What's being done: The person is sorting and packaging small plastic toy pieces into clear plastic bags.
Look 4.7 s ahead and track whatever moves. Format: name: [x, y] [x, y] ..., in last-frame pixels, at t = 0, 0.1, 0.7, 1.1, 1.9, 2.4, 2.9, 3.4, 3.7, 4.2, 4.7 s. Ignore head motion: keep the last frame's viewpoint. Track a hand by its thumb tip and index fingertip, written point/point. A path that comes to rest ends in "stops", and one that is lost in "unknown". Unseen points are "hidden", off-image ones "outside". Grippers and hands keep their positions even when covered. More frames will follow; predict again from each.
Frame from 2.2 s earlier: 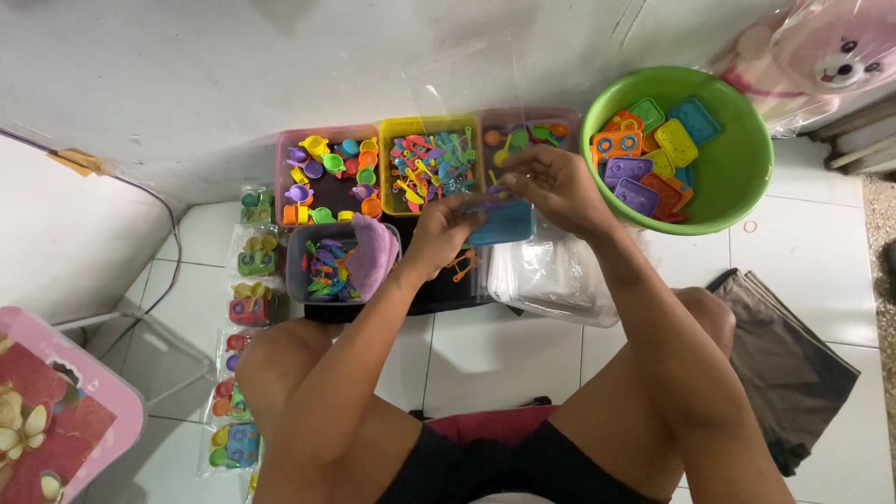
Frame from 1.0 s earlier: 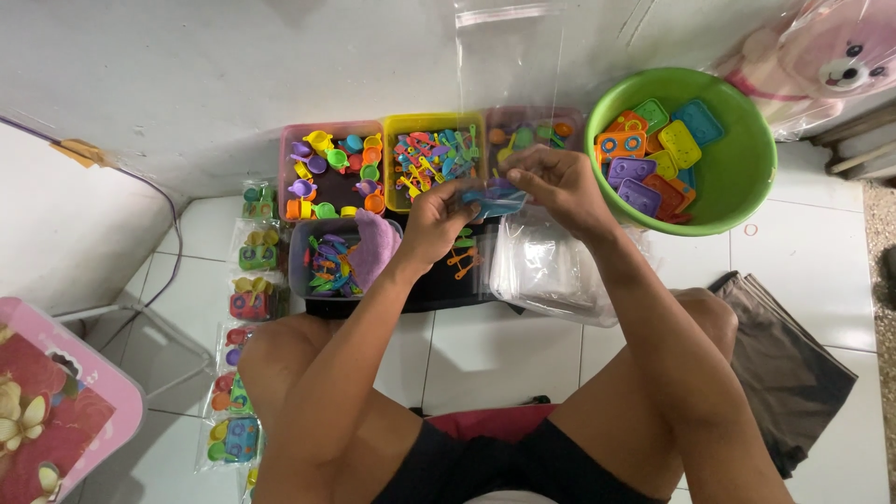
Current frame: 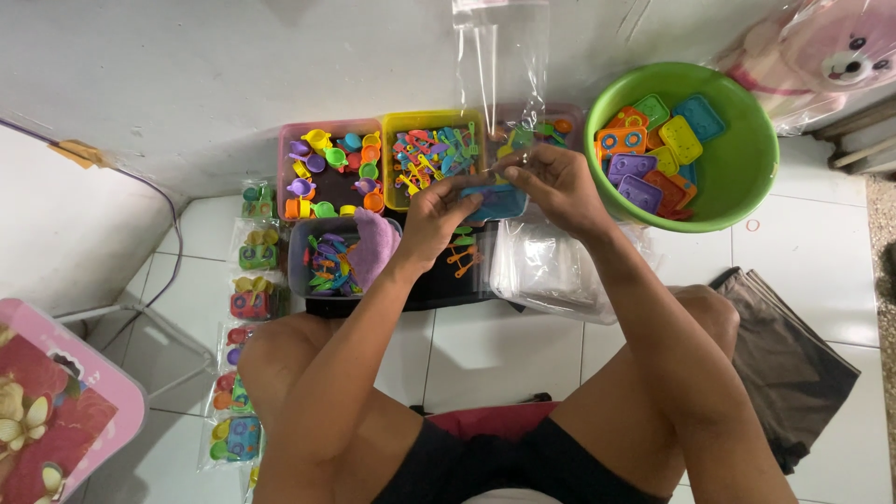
clear plastic bag: [500, 109] [496, 113] [466, 133] [443, 140] [417, 124] [415, 129] [438, 144] [494, 163] [494, 170] [479, 156] [479, 155]
blue toy stove: [493, 202] [494, 207] [488, 217] [458, 196] [432, 181] [435, 182] [440, 198] [461, 219] [465, 220] [463, 210] [471, 203]
green toy utensil set: [463, 235] [463, 235] [463, 235] [463, 235] [463, 235] [476, 198] [498, 132] [521, 115] [513, 134] [494, 153] [495, 159]
left hand: [479, 197]/[483, 180] [479, 197]/[481, 182] [467, 182]/[477, 165] [428, 157]/[451, 150] [394, 141]/[420, 136] [391, 137]/[419, 135] [414, 154]/[430, 156] [458, 183]/[475, 186] [462, 186]/[481, 182] [451, 171]/[463, 159] [461, 175]/[470, 162]
right hand: [508, 177]/[504, 171] [506, 178]/[501, 174] [497, 193]/[492, 188] [488, 214]/[492, 170] [478, 240]/[478, 236] [470, 231]/[472, 230] [524, 135]/[522, 120] [534, 118]/[522, 101] [519, 135]/[511, 122] [512, 128]/[502, 105] [479, 141]/[474, 133]

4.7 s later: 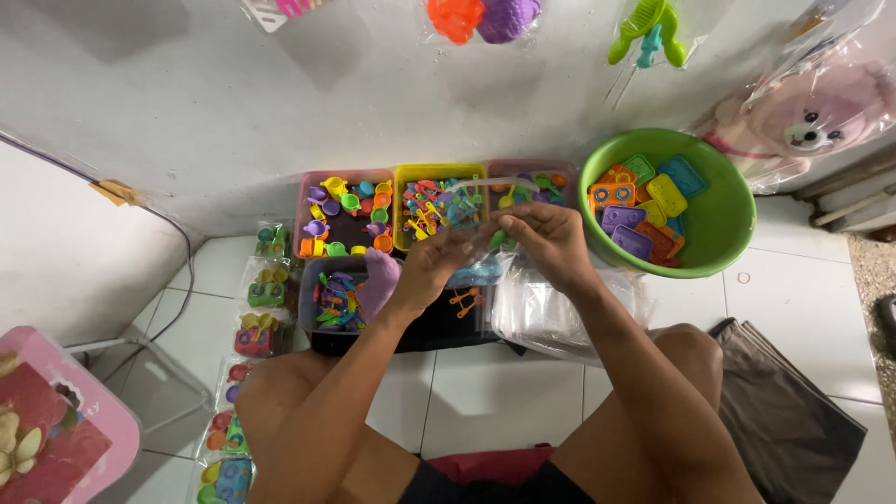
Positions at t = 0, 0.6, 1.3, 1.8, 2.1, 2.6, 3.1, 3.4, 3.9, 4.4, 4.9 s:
clear plastic bag: [486, 231] [495, 226] [488, 224] [470, 210] [453, 196] [469, 199] [470, 198] [465, 197] [444, 185] [457, 189] [450, 175]
green toy utensil set: [501, 238] [500, 235] [494, 251] [482, 249] [477, 239] [481, 243] [483, 249] [480, 244] [471, 243] [479, 244] [481, 238]
left hand: [469, 247]/[478, 236] [479, 287]/[492, 271] [481, 283]/[494, 270] [477, 278]/[484, 265] [477, 271]/[480, 256] [471, 271]/[476, 264] [473, 263]/[482, 250] [472, 264]/[481, 247] [468, 260]/[469, 249] [466, 252]/[468, 254] [476, 231]/[462, 268]
right hand: [487, 221]/[482, 213] [509, 218]/[503, 205] [503, 215]/[501, 214] [498, 242]/[495, 230] [500, 255]/[492, 234] [504, 232]/[502, 226] [501, 230]/[501, 216] [502, 236]/[498, 222] [496, 254]/[492, 235] [498, 250]/[496, 235] [503, 241]/[499, 230]

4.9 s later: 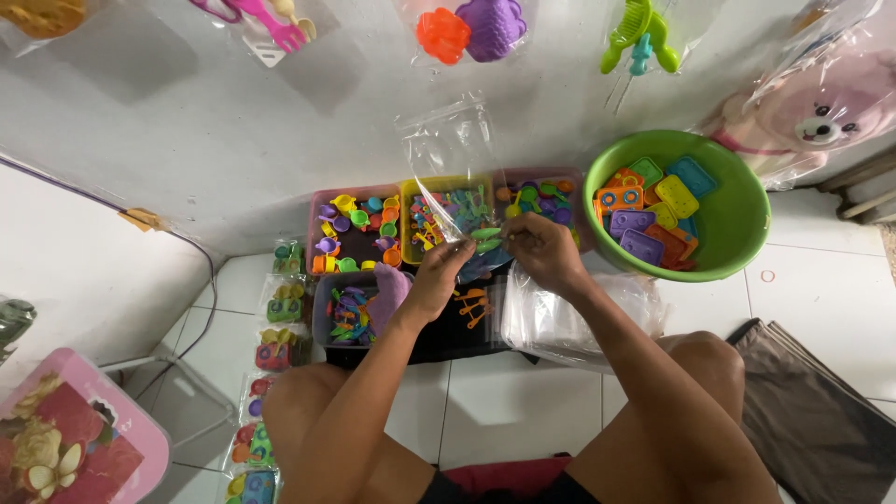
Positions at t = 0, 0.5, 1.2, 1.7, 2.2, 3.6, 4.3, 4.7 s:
clear plastic bag: [455, 179] [449, 201] [447, 179] [453, 174] [480, 188] [484, 182] [452, 215] [446, 203]
blue toy stove: [483, 258] [473, 266] [466, 254] [474, 253] [475, 256] [484, 267] [447, 246] [445, 256]
green toy utensil set: [486, 238] [480, 243] [483, 231] [486, 236] [489, 247] [492, 267] [454, 243] [452, 254]
left hand: [481, 232]/[469, 269] [484, 252]/[483, 247] [475, 250]/[468, 251] [472, 257]/[472, 251] [469, 255]/[480, 236] [484, 275]/[481, 245] [433, 214]/[445, 206] [422, 212]/[437, 206]
right hand: [510, 243]/[506, 232] [500, 240]/[490, 231] [499, 234]/[497, 232] [499, 225]/[497, 215] [504, 239]/[504, 227] [510, 220]/[515, 216] [489, 270]/[493, 263] [484, 345]/[474, 338]

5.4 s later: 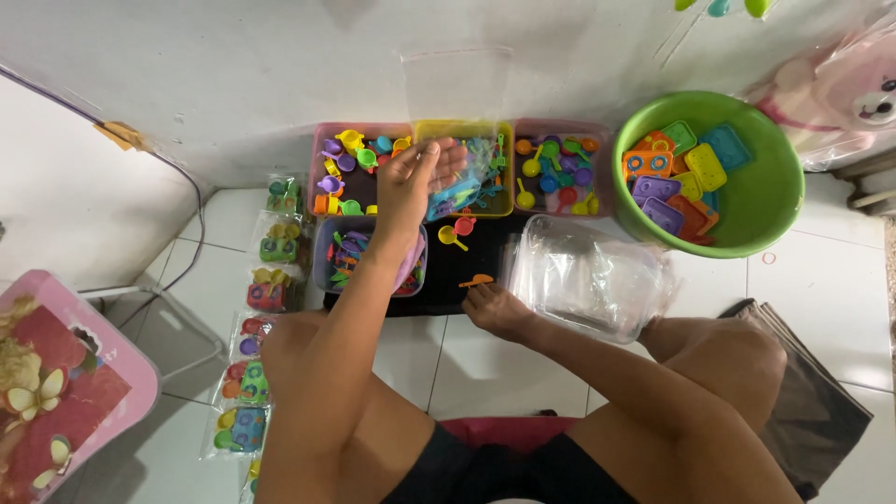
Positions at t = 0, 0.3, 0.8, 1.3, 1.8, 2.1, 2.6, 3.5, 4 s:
clear plastic bag: [459, 129] [466, 138] [486, 182] [525, 196] [535, 192] [535, 189] [535, 184] [517, 194] [508, 184]
blue toy stove: [454, 196] [461, 201] [479, 231] [494, 252] [500, 242] [501, 239] [501, 234] [500, 239] [500, 231]
orange toy utensil set: [477, 283] [473, 263] [593, 156] [590, 127] [559, 144] [562, 139] [562, 137] [530, 181] [516, 164]
left hand: [435, 144]/[450, 138] [444, 151]/[459, 147] [477, 185]/[490, 183] [501, 211]/[517, 213] [496, 206]/[511, 205] [494, 205]/[511, 203] [498, 204]/[511, 203] [496, 201]/[511, 199] [482, 190]/[492, 190]
right hand: [472, 294]/[474, 304] [487, 260]/[480, 259] [610, 157]/[619, 142] [599, 135]/[602, 125] [571, 158]/[569, 147] [575, 149]/[570, 137] [578, 134]/[576, 126] [550, 160]/[566, 111] [530, 193]/[527, 165]

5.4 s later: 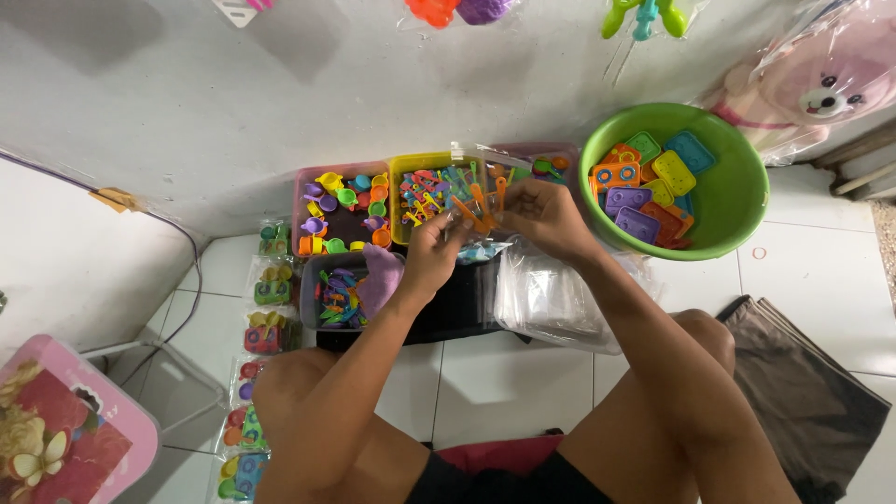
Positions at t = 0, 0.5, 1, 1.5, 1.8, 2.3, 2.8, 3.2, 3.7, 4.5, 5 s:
clear plastic bag: [486, 203] [491, 208] [492, 216] [491, 217] [493, 223] [498, 224] [489, 210] [488, 209] [488, 199] [506, 211] [505, 197]
blue toy stove: [479, 252] [485, 258] [485, 263] [488, 258] [486, 269] [492, 276] [493, 256] [493, 263] [489, 252] [496, 270] [495, 270]
orange toy utensil set: [480, 206] [485, 208] [488, 216] [485, 216] [489, 216] [499, 228] [483, 213] [485, 209] [476, 201] [499, 212] [501, 205]
left hand: [475, 219]/[482, 222] [472, 219]/[478, 227] [488, 232]/[486, 215] [483, 235]/[481, 230] [493, 242]/[489, 225] [498, 243]/[495, 249] [492, 233]/[484, 246] [486, 233]/[488, 234] [471, 220]/[478, 235] [501, 264]/[503, 236] [508, 266]/[514, 246]
right hand: [497, 219]/[499, 204] [480, 232]/[491, 222] [497, 211]/[500, 196] [508, 193]/[506, 193] [514, 182]/[512, 184] [517, 181]/[520, 187] [498, 237]/[491, 203] [492, 231]/[491, 218] [503, 205]/[504, 201] [516, 182]/[512, 180] [531, 173]/[520, 180]

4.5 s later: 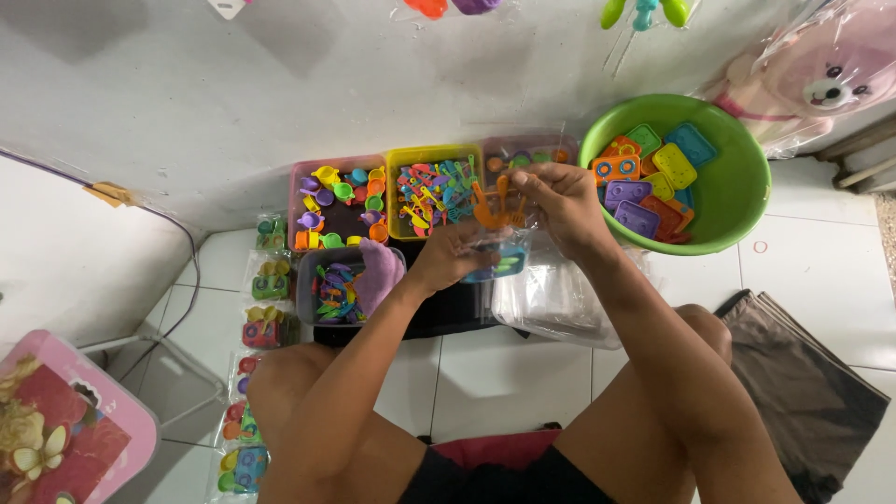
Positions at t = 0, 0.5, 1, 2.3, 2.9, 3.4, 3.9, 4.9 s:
clear plastic bag: [504, 203] [503, 188] [510, 189] [498, 186] [494, 185] [500, 196] [505, 201] [511, 195]
blue toy stove: [494, 263] [493, 263] [493, 261] [498, 258] [485, 246] [488, 248] stops
green toy utensil set: [504, 263] [500, 264] [501, 263] [506, 257] [491, 247] [495, 248] stops
left hand: [499, 256]/[501, 229] [506, 258]/[513, 238] [504, 256]/[513, 240] [475, 227]/[494, 217] [464, 209]/[469, 204] [480, 215]/[475, 192] [493, 239]/[486, 215] [498, 245]/[498, 223]
right hand: [514, 173]/[510, 171] [529, 164]/[518, 172] [526, 174]/[528, 169] [486, 231]/[496, 210] [487, 217]/[497, 205] [509, 191]/[516, 176] [512, 192]/[519, 185] [515, 191]/[523, 186]

